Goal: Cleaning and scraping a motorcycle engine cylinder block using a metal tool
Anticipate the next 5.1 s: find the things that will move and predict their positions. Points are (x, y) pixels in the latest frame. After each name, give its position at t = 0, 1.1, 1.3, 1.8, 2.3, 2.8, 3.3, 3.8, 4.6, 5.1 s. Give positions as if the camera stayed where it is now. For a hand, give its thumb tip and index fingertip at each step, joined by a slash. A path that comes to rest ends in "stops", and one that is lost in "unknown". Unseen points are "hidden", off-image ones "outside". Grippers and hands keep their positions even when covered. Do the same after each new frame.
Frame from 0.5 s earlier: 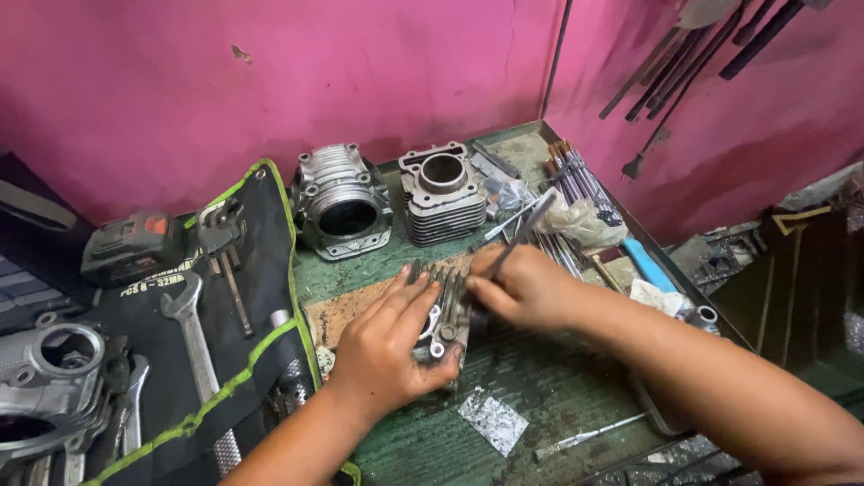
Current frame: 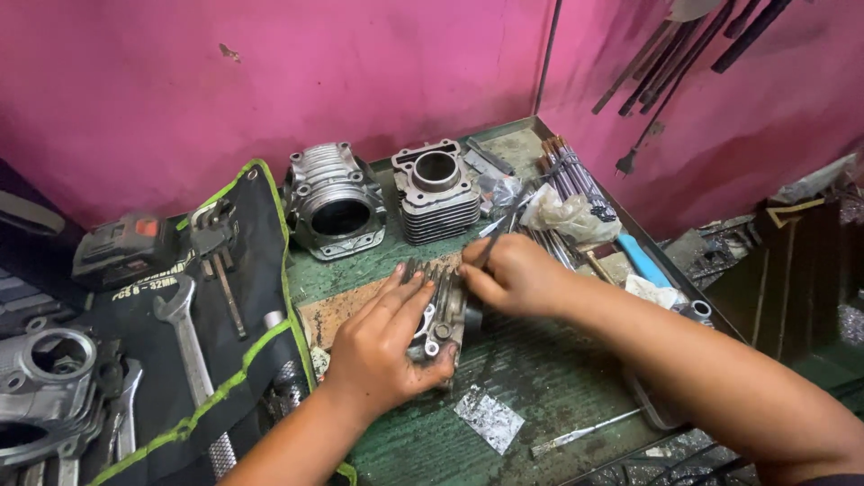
long thin metal scraper: (501, 229) (518, 248) (540, 244) (525, 283) (546, 296) (544, 303) (539, 268) (542, 269) (540, 259) (543, 257)
left hand: (450, 343)/(430, 288) (450, 343)/(430, 289) (449, 343)/(429, 288) (450, 344)/(429, 288) (450, 343)/(430, 289) (435, 348)/(424, 292) (430, 345)/(427, 293) stops
right hand: (465, 272)/(486, 280) (456, 289)/(489, 301) (471, 279)/(508, 293) (461, 284)/(487, 295) (463, 304)/(490, 307) (467, 332)/(469, 313) (473, 313)/(475, 312) (472, 317)/(473, 316) (472, 298)/(475, 301) (476, 290)/(483, 295)

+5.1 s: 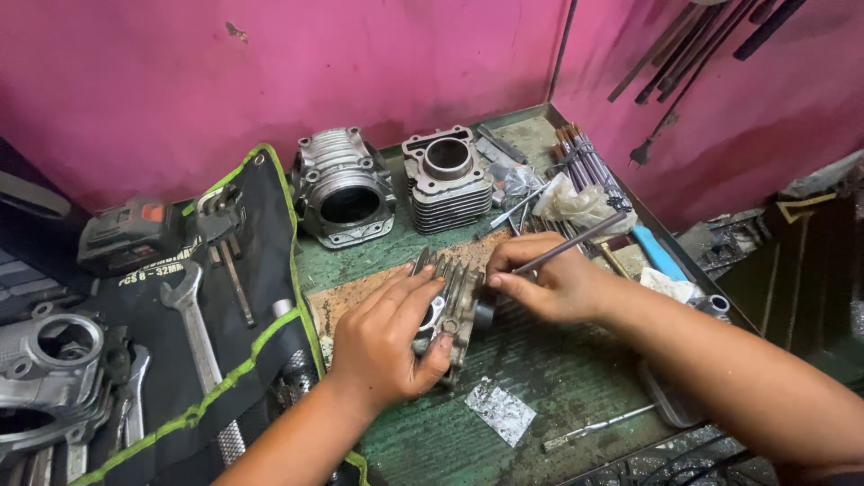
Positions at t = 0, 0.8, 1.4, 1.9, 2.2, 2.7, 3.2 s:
long thin metal scraper: (560, 248) (545, 217) (553, 222) (545, 214) (538, 216) (540, 214) (539, 251)
right hand: (490, 281)/(497, 286) (489, 251)/(497, 265) (495, 255)/(504, 269) (493, 238)/(499, 252) (484, 249)/(492, 260) (482, 250)/(494, 266) (480, 271)/(490, 278)

